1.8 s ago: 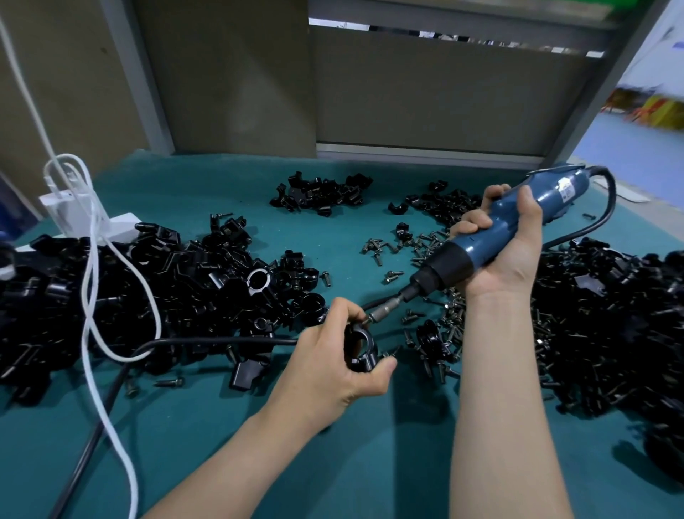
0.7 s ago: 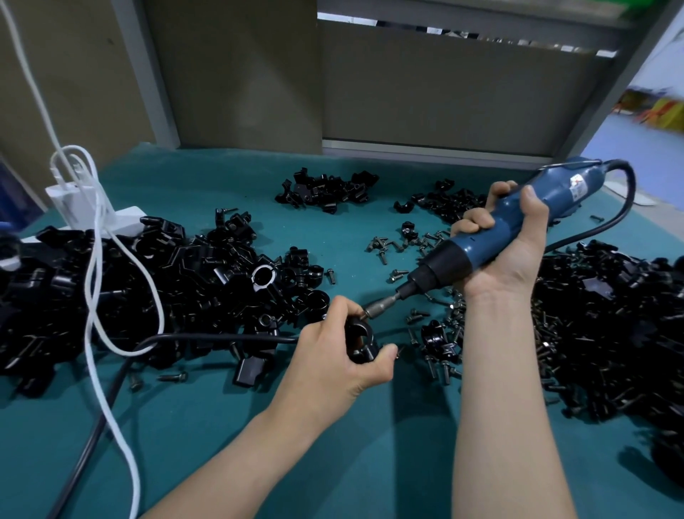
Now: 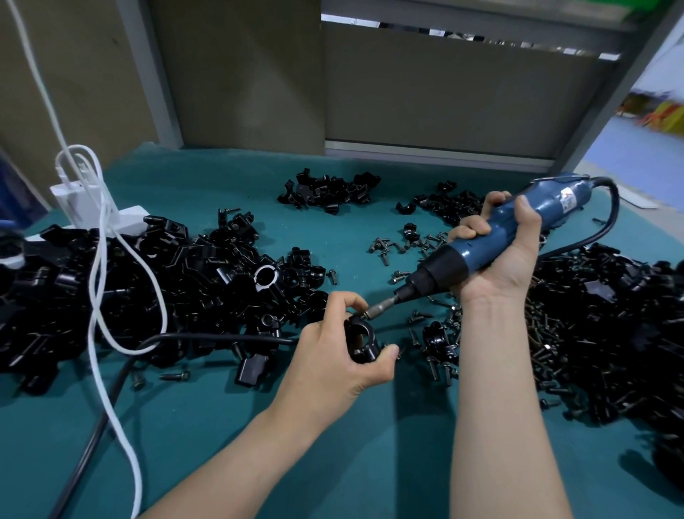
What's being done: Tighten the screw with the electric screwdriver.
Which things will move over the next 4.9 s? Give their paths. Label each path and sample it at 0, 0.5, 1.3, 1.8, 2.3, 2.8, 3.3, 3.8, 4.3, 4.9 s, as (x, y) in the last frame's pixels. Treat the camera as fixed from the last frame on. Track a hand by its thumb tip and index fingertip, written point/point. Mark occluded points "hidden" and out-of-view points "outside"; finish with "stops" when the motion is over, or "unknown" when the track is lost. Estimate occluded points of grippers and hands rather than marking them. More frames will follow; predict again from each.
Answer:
blue electric screwdriver: (489, 239) (486, 238) (482, 241) (499, 238) (504, 253) (516, 233) (506, 224) (508, 224) (507, 231) (502, 231)
black clamp assembly with screws: (361, 339) (362, 340) (364, 343) (357, 342) (362, 356) (363, 348) (361, 343) (373, 359) (375, 360) (366, 350)
left hand: (396, 354)/(368, 314) (398, 356)/(369, 313) (401, 357)/(372, 317) (388, 321)/(373, 346) (386, 339)/(395, 350) (401, 359)/(394, 358) (397, 345)/(391, 351) (399, 349)/(404, 361) (404, 356)/(402, 364) (403, 355)/(398, 361)
right hand: (508, 199)/(498, 200) (503, 198)/(494, 199) (497, 201)/(487, 203) (528, 203)/(501, 195) (537, 217)/(514, 204) (553, 201)/(524, 186) (515, 187)/(508, 184) (516, 179)/(507, 180) (525, 195)/(502, 186) (519, 197)/(498, 191)

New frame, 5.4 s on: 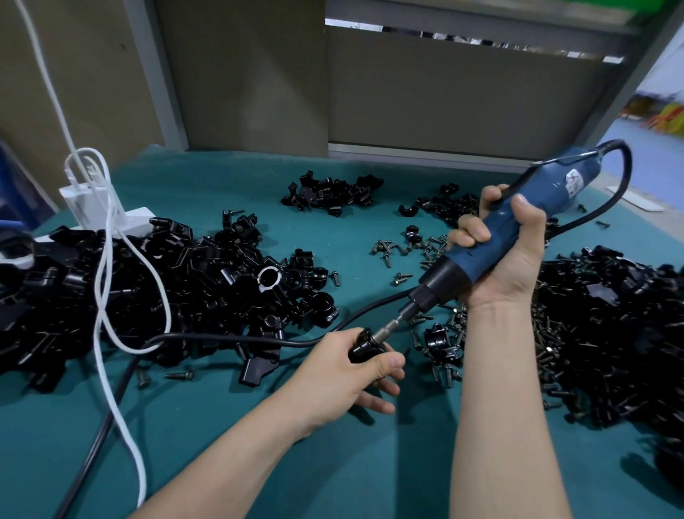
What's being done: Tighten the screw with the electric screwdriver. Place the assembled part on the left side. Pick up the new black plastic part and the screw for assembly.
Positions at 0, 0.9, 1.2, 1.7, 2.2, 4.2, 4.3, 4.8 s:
blue electric screwdriver: (497, 235) (495, 238) (497, 239) (490, 238) (472, 251) (375, 289) stops
black clamp assembly with screws: (366, 349) (366, 349) (365, 348) (359, 344) (270, 256) hidden hidden hidden
black half-ring clamp cap: hidden hidden hidden hidden hidden (432, 190) (429, 186) (418, 251)
left hand: (400, 358)/(395, 362) (400, 360)/(391, 363) (399, 355)/(391, 361) (394, 349)/(387, 353) (278, 266)/(290, 222) (447, 200)/(426, 195) (446, 196)/(420, 197) (385, 249)/(385, 251)
right hand: (514, 201)/(495, 194) (506, 194)/(493, 196) (511, 196)/(493, 198) (498, 201)/(487, 198) (503, 205)/(465, 217) (403, 244)/(422, 231) (418, 233)/(445, 211) (413, 266)/(412, 248)

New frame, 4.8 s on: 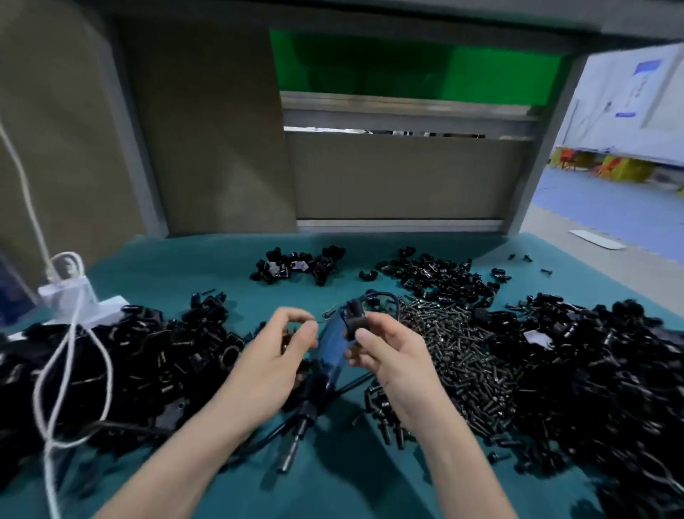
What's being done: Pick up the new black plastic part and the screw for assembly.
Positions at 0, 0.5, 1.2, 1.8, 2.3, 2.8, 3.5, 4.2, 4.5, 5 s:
black clamp bracket: hidden (294, 377) (281, 372) (289, 386) (303, 381) (289, 384) (288, 389) (291, 391) (291, 394) (294, 399)
black half-ring clamp cap: (355, 319) (336, 365) (324, 369) (318, 369) (313, 368) (305, 375) (306, 384) stops
left hand: (317, 323)/(321, 324) (318, 398)/(314, 353) (302, 389)/(297, 358) (300, 387)/(295, 381) (292, 393)/(302, 395) (305, 385)/(308, 350) (314, 389)/(320, 363) (311, 393)/(321, 374) (317, 398)/(328, 377) (320, 403)/(331, 380)
right hand: (353, 334)/(349, 317) (340, 378)/(327, 346) (320, 384)/(317, 357) (327, 377)/(310, 351) (303, 385)/(303, 348) (292, 408)/(291, 366) (299, 430)/(290, 377) (395, 335)/(395, 333) (329, 371)/(318, 370) (321, 387)/(313, 386)

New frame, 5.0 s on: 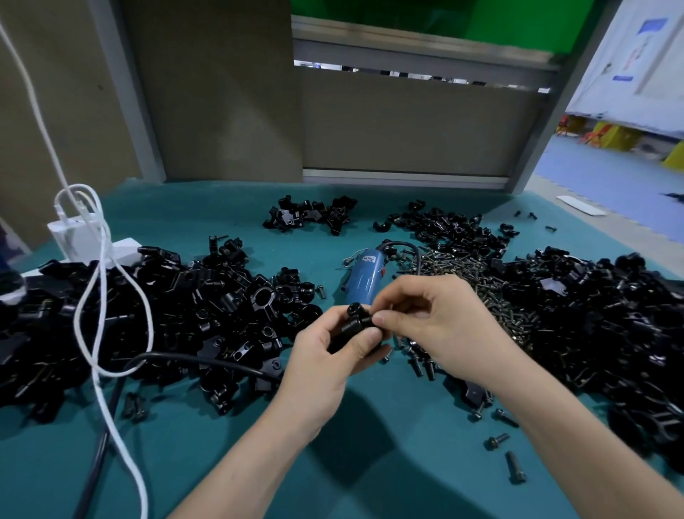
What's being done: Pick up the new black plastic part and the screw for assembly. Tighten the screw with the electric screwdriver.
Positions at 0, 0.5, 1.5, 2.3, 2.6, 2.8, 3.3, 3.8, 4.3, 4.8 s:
blue electric screwdriver: (359, 293) (359, 293) (359, 293) (359, 293) (359, 293) (359, 293) (358, 293) (439, 283) (459, 255) (454, 249)
black clamp bracket: (346, 329) (349, 333) (343, 320) (342, 318) (339, 317) (345, 321) (333, 313) (312, 303) (327, 327) (326, 329)
black half-ring clamp cap: (361, 318) (364, 324) (357, 312) (357, 310) (355, 309) (358, 314) (347, 305) (326, 295) (341, 319) (340, 320)
metal screw: (371, 317) (372, 322) (355, 305) (349, 301) (346, 299) (353, 306) (332, 294) (313, 286) (343, 310) (343, 312)
metal screw: hidden hidden hidden (379, 318) (377, 313) (376, 321) (364, 307) (343, 297) (355, 323) (355, 325)
left hand: (377, 331)/(380, 313) (381, 345)/(379, 324) (375, 333)/(371, 309) (367, 325)/(369, 306) (364, 321)/(368, 303) (369, 329)/(372, 311) (352, 314)/(360, 299) (331, 307)/(332, 293) (363, 333)/(354, 318) (361, 333)/(351, 322)
right hand: (373, 318)/(370, 315) (377, 322)/(376, 321) (483, 264)/(481, 263) (383, 321)/(374, 321) (381, 319)/(364, 309) (371, 320)/(381, 320) (347, 280)/(389, 272) (449, 234)/(427, 236) (497, 204)/(478, 209) (484, 196)/(470, 204)

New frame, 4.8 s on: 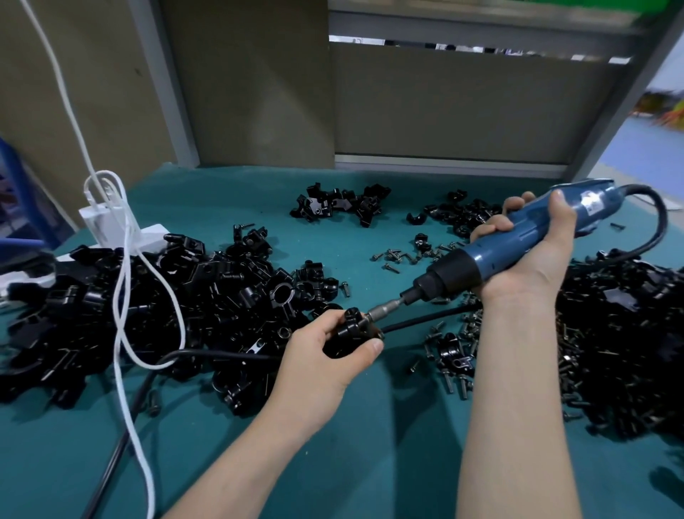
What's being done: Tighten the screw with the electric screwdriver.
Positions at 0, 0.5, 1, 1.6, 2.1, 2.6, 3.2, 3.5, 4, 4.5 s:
blue electric screwdriver: (500, 251) (497, 247) (492, 247) (488, 245) (498, 240) (552, 263) (541, 237) (531, 239) (525, 238) (519, 236)
black clamp bracket: (345, 335) (345, 336) (344, 335) (343, 335) (366, 361) (362, 407) (353, 374) stops
black half-ring clamp cap: (361, 326) (360, 327) (359, 327) (357, 326) (371, 348) (388, 407) (373, 368) stops
metal screw: (377, 334) (375, 334) (373, 333) (372, 333) (388, 365) (410, 408) (391, 365) (390, 370) (391, 376) (387, 377)
left hand: (384, 344)/(374, 329) (379, 345)/(369, 337) (377, 342)/(364, 336) (379, 341)/(366, 336) (387, 356)/(392, 358) (400, 388)/(416, 406) (374, 363)/(390, 368) (377, 368)/(391, 373) (383, 371)/(391, 380) (385, 361)/(390, 377)
right hand: (542, 190)/(524, 199) (536, 190)/(518, 198) (527, 190)/(512, 198) (523, 188)/(508, 196) (531, 181)/(507, 185) (615, 188)/(570, 170) (591, 175)/(543, 175) (570, 170)/(531, 176) (560, 170)/(521, 173) (550, 174)/(519, 178)

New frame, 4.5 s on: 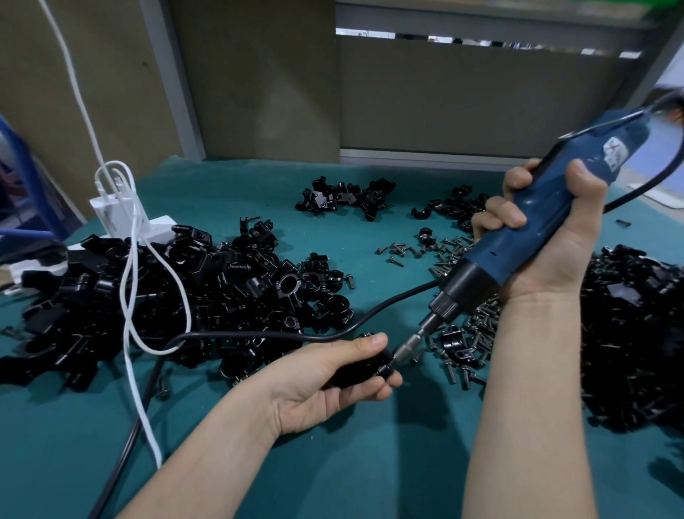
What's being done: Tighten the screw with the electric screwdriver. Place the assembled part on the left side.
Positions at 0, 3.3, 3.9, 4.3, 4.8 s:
blue electric screwdriver: (524, 228) hidden (401, 312) (394, 317) (394, 316)
black clamp bracket: hidden hidden hidden (332, 179) (308, 203)

